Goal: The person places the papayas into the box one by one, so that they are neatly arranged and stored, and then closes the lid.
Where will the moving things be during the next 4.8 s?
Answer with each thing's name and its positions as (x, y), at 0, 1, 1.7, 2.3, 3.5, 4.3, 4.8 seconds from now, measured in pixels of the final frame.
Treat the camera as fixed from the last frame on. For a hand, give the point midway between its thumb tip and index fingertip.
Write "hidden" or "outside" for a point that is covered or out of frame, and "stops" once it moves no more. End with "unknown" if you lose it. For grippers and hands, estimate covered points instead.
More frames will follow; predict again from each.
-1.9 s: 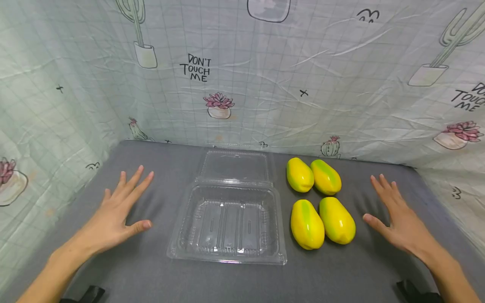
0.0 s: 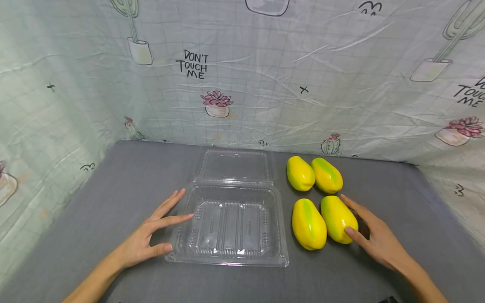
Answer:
yellow-green papaya: (339, 220) (340, 220) (350, 212) (355, 196) (296, 188) (255, 182) (233, 184)
right hand: (342, 213) (342, 214) (355, 209) (364, 198) (306, 190) (262, 184) (239, 188)

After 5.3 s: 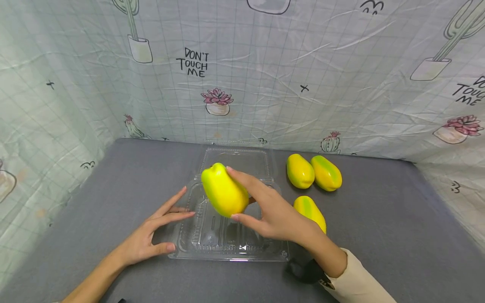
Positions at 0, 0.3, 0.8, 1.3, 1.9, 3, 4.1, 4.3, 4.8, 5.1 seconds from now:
yellow-green papaya: (225, 190) (218, 192) (212, 195) (212, 200) stops
right hand: (229, 195) (221, 198) (212, 200) (212, 206) (210, 209) (212, 206) (214, 203) (215, 201) (231, 192) (249, 188)

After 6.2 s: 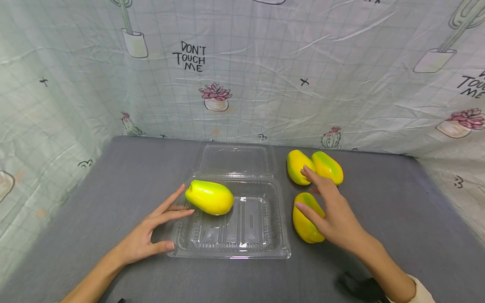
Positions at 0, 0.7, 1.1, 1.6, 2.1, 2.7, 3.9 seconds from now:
yellow-green papaya: (308, 219) (308, 219) (308, 219) (308, 217) (309, 217) (309, 218) (311, 203)
right hand: (300, 189) (313, 203) (309, 206) (307, 207) (307, 208) (307, 208) (310, 201)

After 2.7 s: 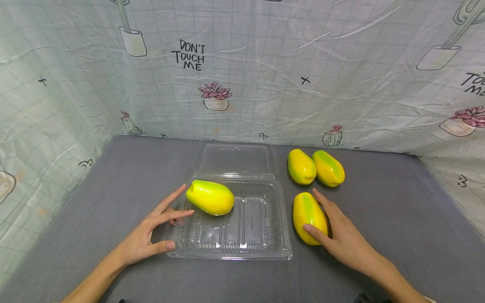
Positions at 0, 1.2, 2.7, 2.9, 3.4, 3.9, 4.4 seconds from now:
yellow-green papaya: (310, 219) (312, 203) (284, 175) (278, 176) (263, 179) (254, 186) (250, 192)
right hand: (308, 208) (311, 201) (285, 182) (280, 183) (264, 187) (255, 193) (251, 199)

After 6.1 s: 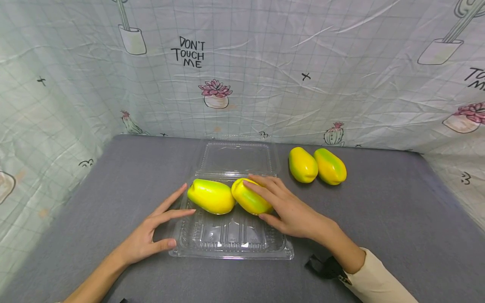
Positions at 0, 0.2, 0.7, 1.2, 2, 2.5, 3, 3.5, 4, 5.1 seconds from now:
right hand: (251, 201) (250, 201) (250, 200) (260, 189) (320, 157) (333, 152) (334, 153) (334, 157) stops

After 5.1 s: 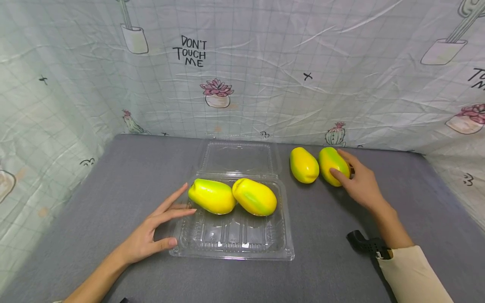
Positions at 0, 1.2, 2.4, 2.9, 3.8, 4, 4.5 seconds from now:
yellow-green papaya: (334, 167) (329, 151) (283, 167) (264, 178) (223, 203) (217, 209) (209, 218)
right hand: (335, 160) (330, 150) (284, 171) (266, 182) (226, 207) (220, 214) (209, 223)

